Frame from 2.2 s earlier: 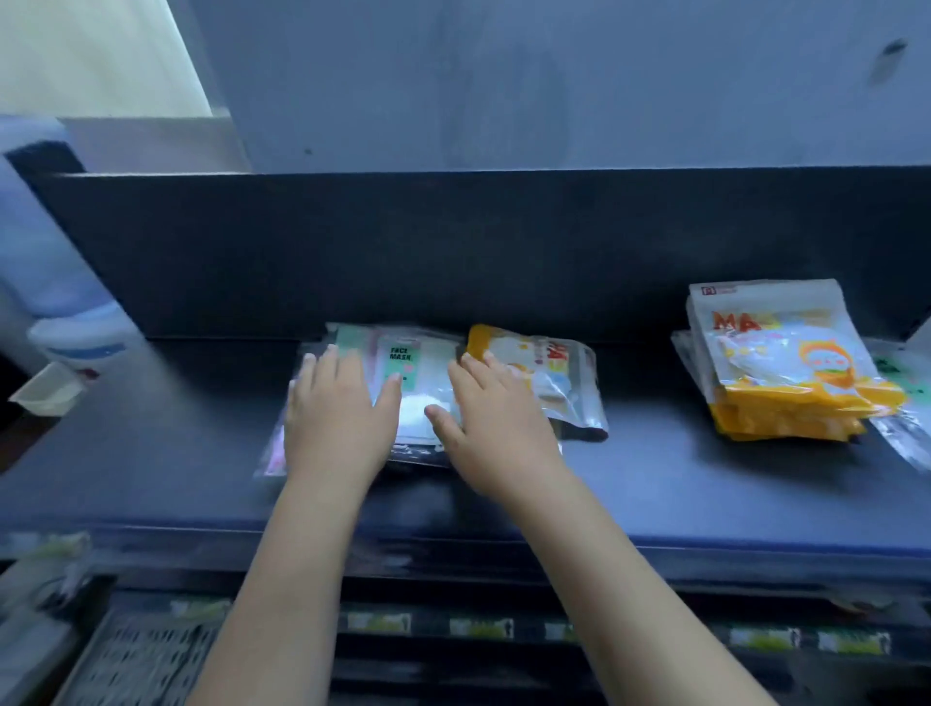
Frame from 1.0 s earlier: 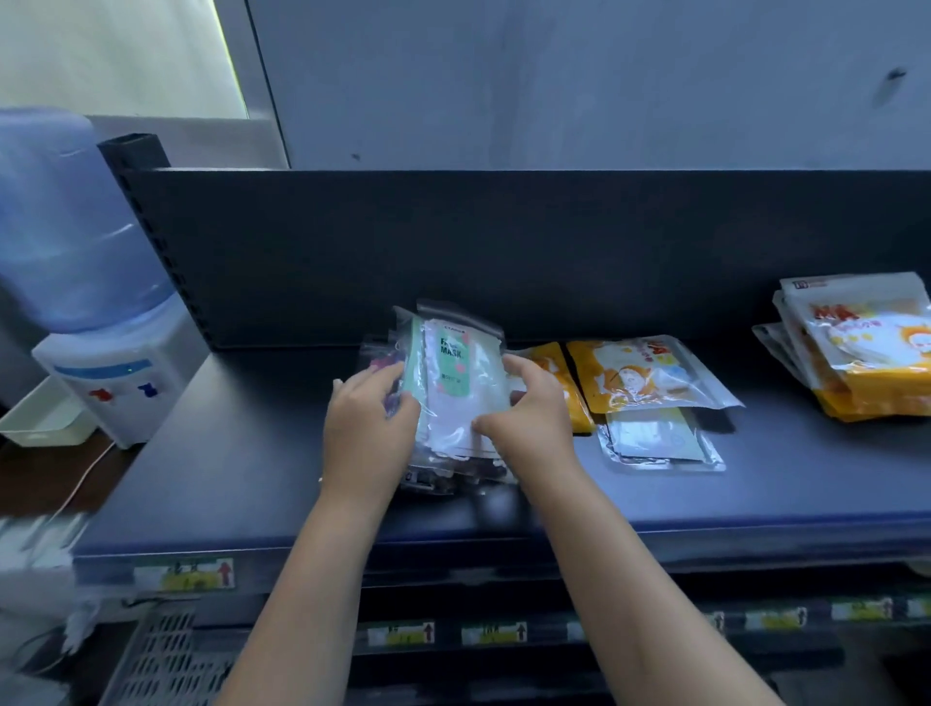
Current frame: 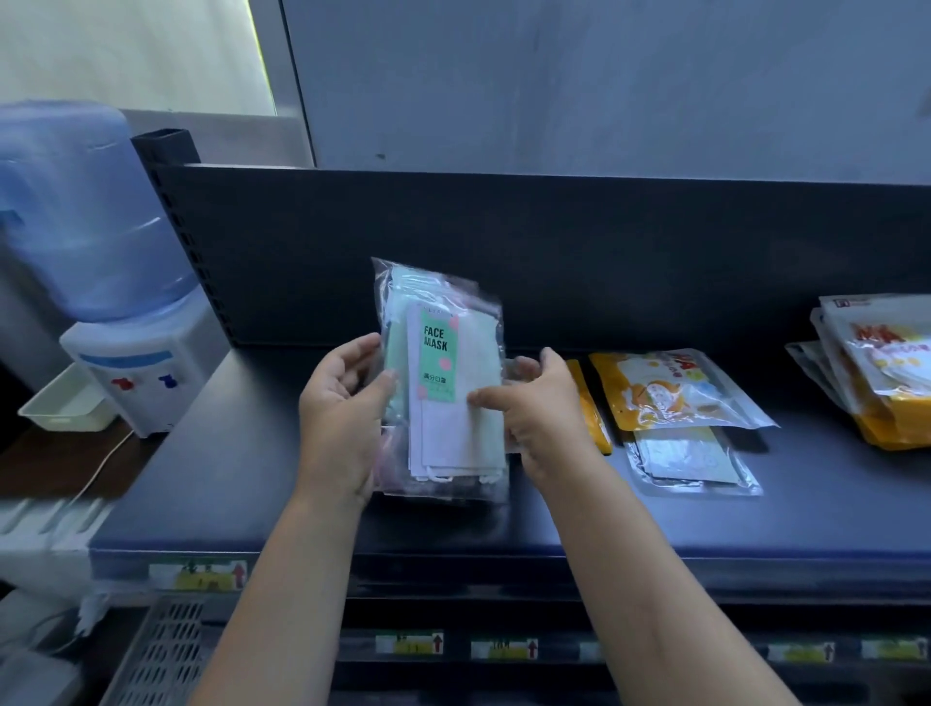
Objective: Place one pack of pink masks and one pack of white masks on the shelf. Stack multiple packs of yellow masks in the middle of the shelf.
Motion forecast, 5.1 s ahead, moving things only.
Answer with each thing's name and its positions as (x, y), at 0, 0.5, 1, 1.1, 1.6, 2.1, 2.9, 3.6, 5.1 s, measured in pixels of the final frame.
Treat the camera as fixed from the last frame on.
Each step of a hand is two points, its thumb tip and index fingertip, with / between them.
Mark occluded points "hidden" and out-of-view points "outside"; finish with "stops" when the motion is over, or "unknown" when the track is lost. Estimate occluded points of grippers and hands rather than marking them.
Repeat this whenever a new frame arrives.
white mask pack with green label: (454, 390) (534, 338) (657, 338) (698, 341) outside outside outside outside outside
green and pink mask pack: (400, 357) (422, 325) (536, 319) (571, 322) (768, 333) (810, 420) (785, 420) stops
left hand: (393, 379)/(382, 345) (387, 357)/(367, 327) (497, 344)/(488, 306) (533, 345)/(523, 307) (744, 359)/(727, 321) (800, 433)/(787, 395) (797, 410)/(755, 395) outside (926, 350)/(830, 291)
right hand: (457, 392)/(531, 350) (567, 344)/(561, 327) (695, 351)/(682, 320) (733, 358)/(729, 324) outside outside outside outside outside

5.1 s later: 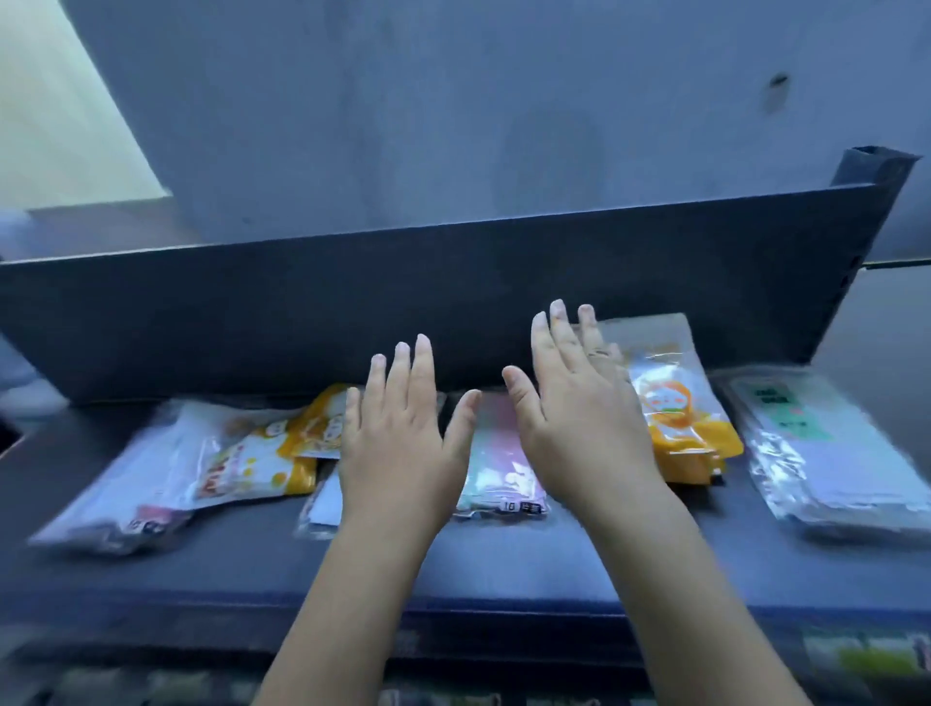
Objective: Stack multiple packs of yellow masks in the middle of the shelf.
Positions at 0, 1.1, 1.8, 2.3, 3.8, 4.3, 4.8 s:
purple, white and pink mask pack: (131, 488) (131, 488) (74, 454) (50, 430) (428, 406) (494, 437) (486, 441)
yellow cartoon mask pack with hang tab: (233, 459) (233, 459) (156, 486) (167, 457) (580, 346) (631, 358) (643, 347)
left hand: (469, 391)/(418, 334) (155, 449)/(149, 426) (78, 445)/(72, 439) (46, 428)/(37, 426) (386, 417)/(409, 392) (454, 434)/(443, 411) (607, 381)/(604, 353)
right hand: (516, 360)/(542, 307) (146, 466)/(208, 430) (123, 471)/(221, 401) (170, 424)/(212, 424) (619, 355)/(612, 342) (682, 359)/(674, 349) (710, 335)/(703, 311)

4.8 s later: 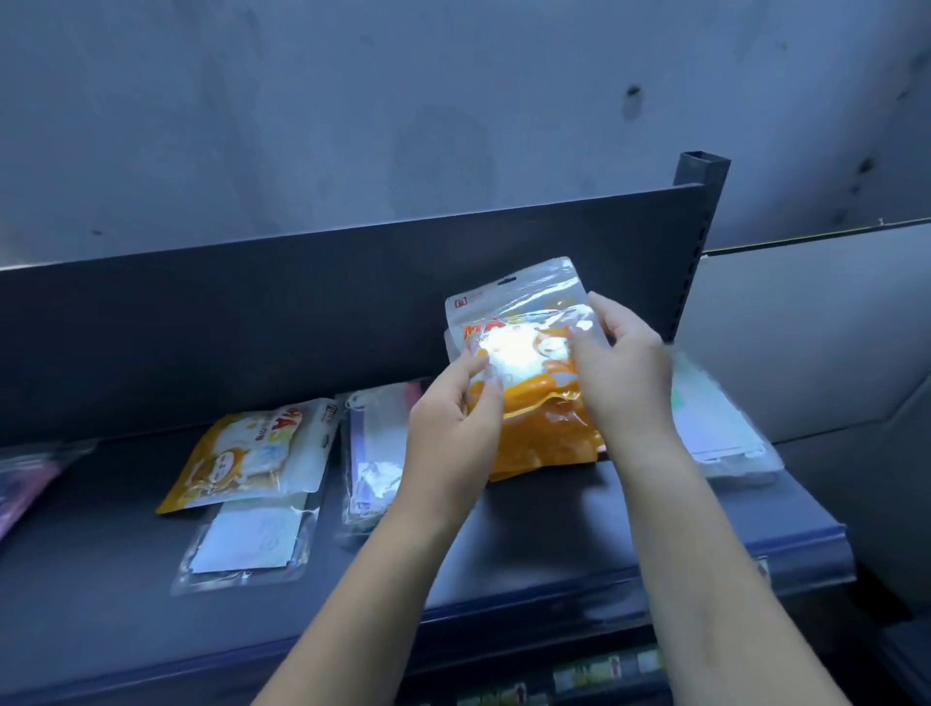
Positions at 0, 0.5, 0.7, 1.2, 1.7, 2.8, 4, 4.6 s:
yellow cartoon mask pack with hang tab: (524, 342) (516, 356) (522, 365) (517, 364) (512, 361) (524, 369) (522, 347) (518, 347)
left hand: (491, 378)/(488, 351) (520, 388)/(500, 386) (510, 388)/(496, 369) (488, 382)/(471, 363) (486, 391)/(477, 369) (487, 375)/(504, 378) (466, 369)/(479, 368) (559, 498)/(528, 364)
right hand: (578, 325)/(573, 304) (540, 362)/(550, 375) (552, 370)/(549, 356) (543, 360)/(552, 358) (564, 360)/(554, 356) (554, 368)/(559, 374) (557, 350)/(566, 346) (547, 477)/(539, 357)

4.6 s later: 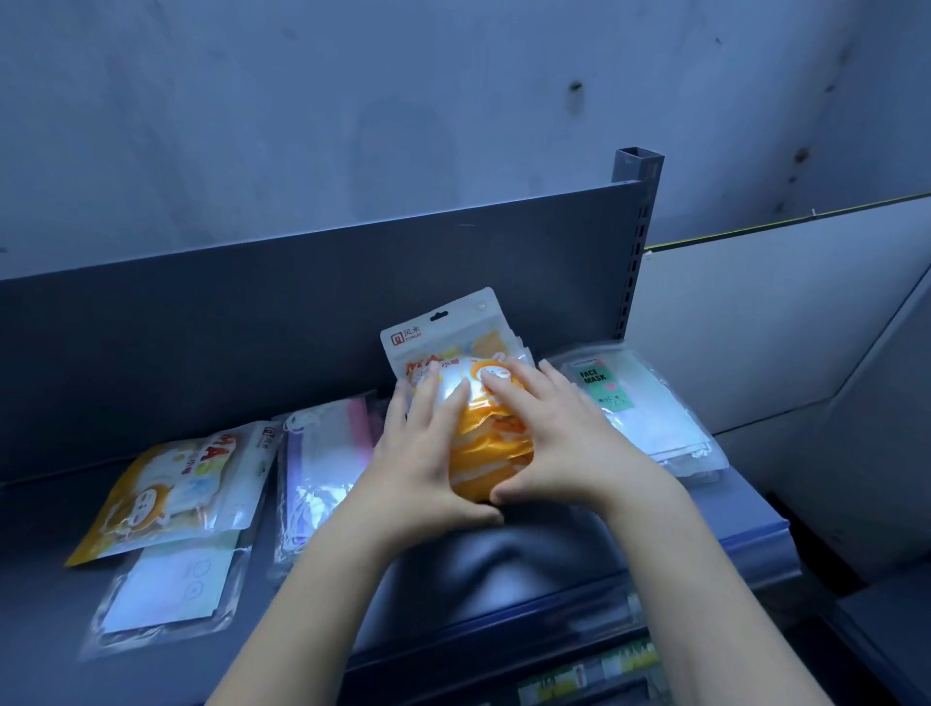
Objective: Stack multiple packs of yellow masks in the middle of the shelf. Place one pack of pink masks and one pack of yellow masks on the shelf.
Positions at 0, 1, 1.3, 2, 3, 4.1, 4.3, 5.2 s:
yellow cartoon mask pack with hang tab: (458, 358) (472, 362) (472, 362) (482, 365) stops
yellow cartoon mask pack: (177, 492) (177, 492) (177, 492) (177, 492) (177, 492) (114, 506) (130, 507) (92, 570)
left hand: (503, 517)/(468, 377) (488, 448)/(433, 369) (480, 426)/(442, 372) (446, 405)/(408, 354) (60, 506)/(50, 469) outside outside outside
right hand: (490, 495)/(480, 368) (519, 468)/(518, 355) (510, 406)/(527, 358) (501, 389)/(517, 344) (99, 510)/(156, 443) outside/(36, 550) (9, 543)/(93, 525) (75, 568)/(87, 538)

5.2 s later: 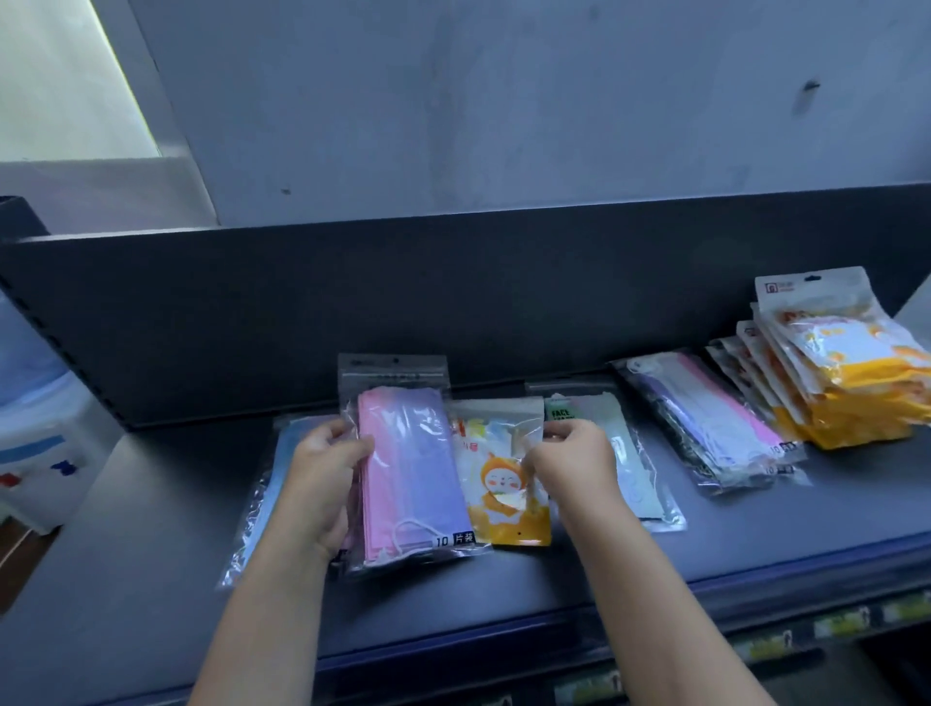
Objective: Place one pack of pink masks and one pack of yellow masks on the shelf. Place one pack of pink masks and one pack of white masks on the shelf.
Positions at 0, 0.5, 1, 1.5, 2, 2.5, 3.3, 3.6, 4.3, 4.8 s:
pink and purple mask pack: (410, 466) (519, 426) (701, 389) (737, 403) (709, 401) stops
yellow cartoon mask pack: (499, 473) (592, 413) (828, 330) (879, 319) (885, 326) (846, 335) (870, 340) stops
blue and pink mask pack: (276, 488) (276, 488) (276, 488) (276, 488) (276, 488) (276, 488) (276, 488) (276, 488) (276, 488) (328, 492)
left hand: (372, 444)/(359, 421) (464, 409)/(465, 406) (640, 371)/(634, 370) (686, 379)/(661, 370) (872, 324)/(871, 317) (892, 333)/(812, 312) (851, 319)/(799, 302) (841, 316)/(767, 295) (532, 355)/(487, 336) (317, 439)/(276, 446)
right hand: (532, 464)/(532, 442) (621, 393)/(602, 398) (907, 301)/(883, 310) outside outside (900, 309)/(882, 301) (923, 305)/(906, 281) (899, 307)/(877, 281) (574, 362)/(577, 332) (365, 449)/(388, 436)

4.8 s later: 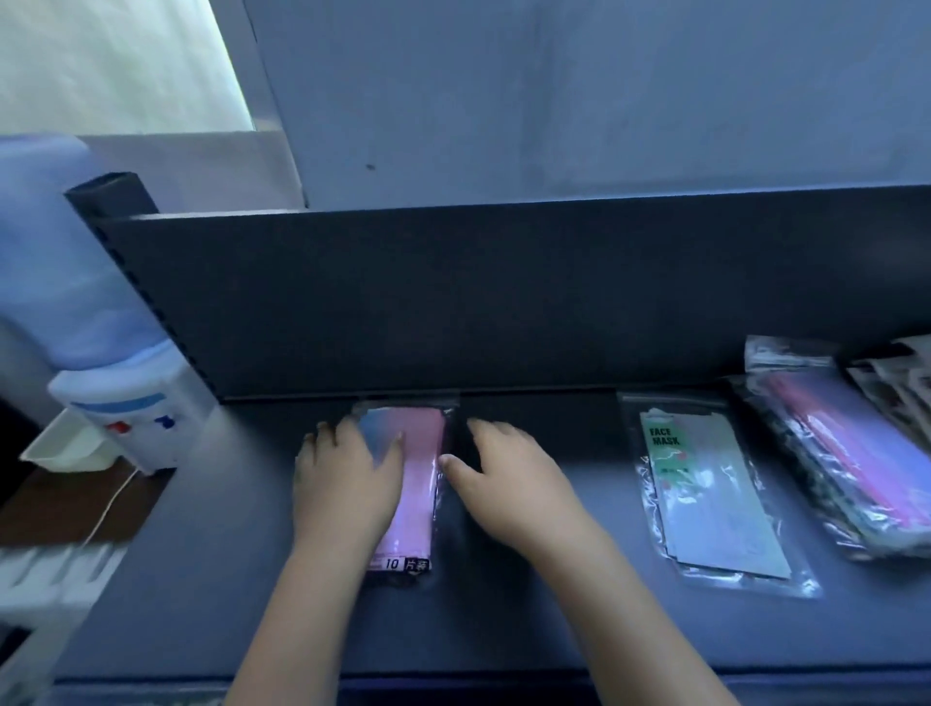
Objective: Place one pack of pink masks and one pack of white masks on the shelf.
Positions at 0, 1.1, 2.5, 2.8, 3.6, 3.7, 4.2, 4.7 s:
blue and pink mask pack: (400, 485) (500, 463) (693, 420) (875, 442) outside outside stops
white mask pack with green label: (711, 492) (722, 491) (907, 349) outside outside outside outside outside
left hand: (397, 437)/(355, 437) (463, 434)/(458, 415) (624, 386)/(635, 384) (795, 409)/(811, 412) (928, 365)/(869, 349) outside outside outside
right hand: (448, 456)/(469, 440) (609, 433)/(630, 417) outside outside outside outside outside outside

